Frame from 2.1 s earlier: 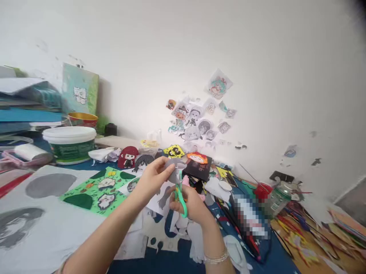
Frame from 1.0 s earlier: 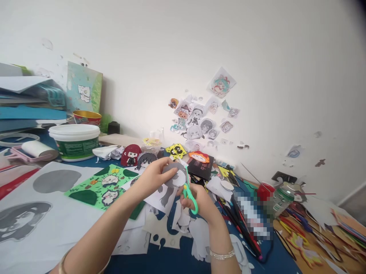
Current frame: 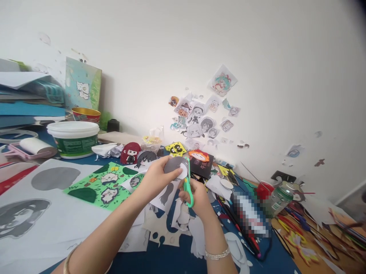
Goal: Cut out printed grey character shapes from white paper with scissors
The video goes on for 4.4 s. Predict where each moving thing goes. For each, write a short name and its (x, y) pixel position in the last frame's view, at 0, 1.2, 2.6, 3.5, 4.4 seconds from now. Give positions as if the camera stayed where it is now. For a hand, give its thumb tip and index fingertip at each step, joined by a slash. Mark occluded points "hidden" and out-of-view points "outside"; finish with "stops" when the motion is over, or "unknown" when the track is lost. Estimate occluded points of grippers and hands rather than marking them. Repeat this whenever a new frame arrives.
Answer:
grey character paper cutout: (176, 167) (175, 169) (173, 172) (173, 174) (169, 158)
left hand: (182, 168)/(178, 168) (180, 170)/(176, 175) (179, 173)/(174, 179) (180, 177)/(170, 181) (174, 159)/(173, 165)
right hand: (179, 192)/(180, 190) (173, 198)/(177, 190) (174, 200)/(177, 193) stops

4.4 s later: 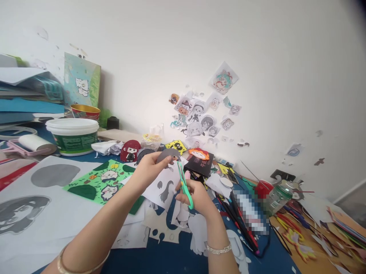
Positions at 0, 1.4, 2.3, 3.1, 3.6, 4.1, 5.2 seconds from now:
green scissors: (185, 186) (185, 184) (185, 185) (187, 182) (189, 181) (188, 181) (198, 177)
grey character paper cutout: (169, 156) (170, 160) (171, 157) (174, 159) (175, 161) (174, 161) (170, 160)
left hand: (174, 157)/(173, 162) (178, 159)/(176, 168) (176, 156)/(175, 165) (179, 158)/(179, 166) (180, 160)/(181, 167) (180, 160)/(181, 166) (176, 158)/(174, 161)
right hand: (172, 200)/(176, 192) (173, 199)/(178, 192) (174, 195)/(176, 189) (176, 191)/(178, 186) (178, 188)/(180, 184) (178, 188)/(180, 184) (186, 180)/(188, 175)

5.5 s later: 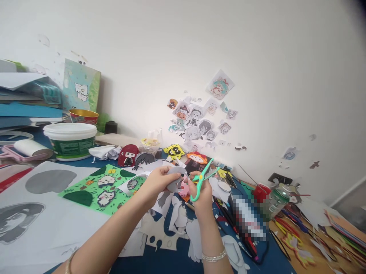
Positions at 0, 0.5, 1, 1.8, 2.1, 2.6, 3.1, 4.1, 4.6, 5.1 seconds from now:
green scissors: (200, 180) (195, 182) (197, 180) (198, 179) (198, 179) (195, 180) (186, 185) (188, 180) stops
grey character paper cutout: (176, 176) (176, 180) (174, 181) (176, 181) (177, 182) (175, 181) (176, 182) (190, 189) (191, 189) (191, 185)
left hand: (184, 173)/(180, 177) (188, 180)/(184, 184) (184, 177)/(180, 182) (185, 182)/(184, 184) (186, 182)/(184, 185) (184, 173)/(181, 178) (181, 165)/(177, 173) (184, 177)/(180, 187) (185, 176)/(181, 190) (186, 174)/(182, 186)
right hand: (188, 180)/(192, 175) (186, 185)/(186, 178) (186, 183)/(188, 177) (187, 183)/(188, 176) (188, 183)/(189, 176) (185, 181)/(187, 176) (175, 193)/(174, 180) (175, 188)/(175, 179) (174, 186)/(174, 181) (176, 185)/(177, 179)

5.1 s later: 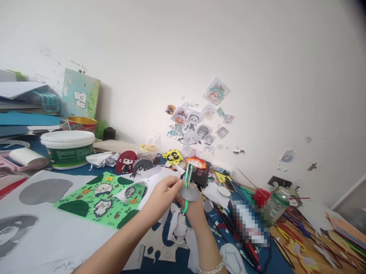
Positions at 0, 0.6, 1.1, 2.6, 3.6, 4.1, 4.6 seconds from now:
green scissors: (187, 186) (189, 188) (192, 185) (201, 183) (286, 217) (242, 176) (213, 181)
grey character paper cutout: (189, 192) (177, 180) (179, 182) (171, 182) (213, 244) stops
white sheet with small grey printed shapes: (156, 182) (156, 182) (156, 182) (156, 182) (156, 182) (156, 182) (168, 191)
left hand: (184, 180)/(180, 193) (173, 172)/(171, 173) (176, 172)/(173, 170) (171, 174)/(174, 175) (202, 224)/(201, 229) (192, 207)/(189, 209) (165, 178)/(165, 177)
right hand: (174, 191)/(175, 185) (177, 190)/(182, 182) (179, 188)/(184, 181) (189, 183)/(194, 177) (258, 207)/(265, 202) (228, 175)/(232, 170) (207, 179)/(208, 176)

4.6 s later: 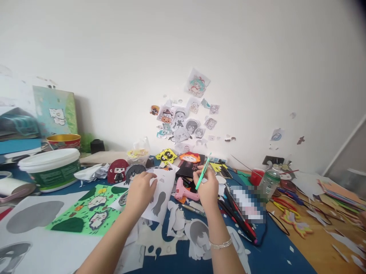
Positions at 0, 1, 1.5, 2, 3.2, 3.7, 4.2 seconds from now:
green scissors: (202, 174) (189, 180) (179, 186) (182, 185) (171, 194) (174, 188) (177, 186)
white sheet with small grey printed shapes: (158, 193) (174, 183) (168, 180) (156, 162) (144, 171) (153, 174) (152, 174)
left hand: (157, 180)/(157, 179) (169, 183)/(164, 181) (177, 187)/(173, 185) (154, 167)/(145, 157) (149, 165)/(141, 156) (135, 163)/(132, 165) (157, 169)/(151, 191)
right hand: (197, 173)/(197, 170) (185, 183)/(186, 180) (177, 190)/(176, 184) (171, 189)/(172, 184) (159, 208)/(161, 198) (160, 199)/(166, 194) (163, 193)/(169, 190)

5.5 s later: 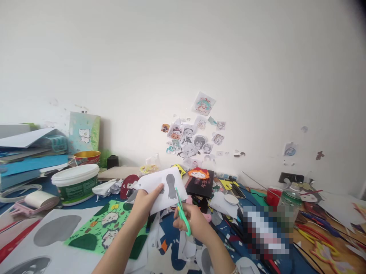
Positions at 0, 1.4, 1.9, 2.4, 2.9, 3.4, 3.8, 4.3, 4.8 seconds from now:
right hand: (170, 228)/(173, 219) (170, 225)/(174, 220) (169, 222)/(173, 217) (170, 217)/(176, 216) (171, 218)/(174, 214) (172, 223)/(178, 218) (173, 221)/(176, 217) (173, 218)/(177, 216) (177, 214)/(181, 216)

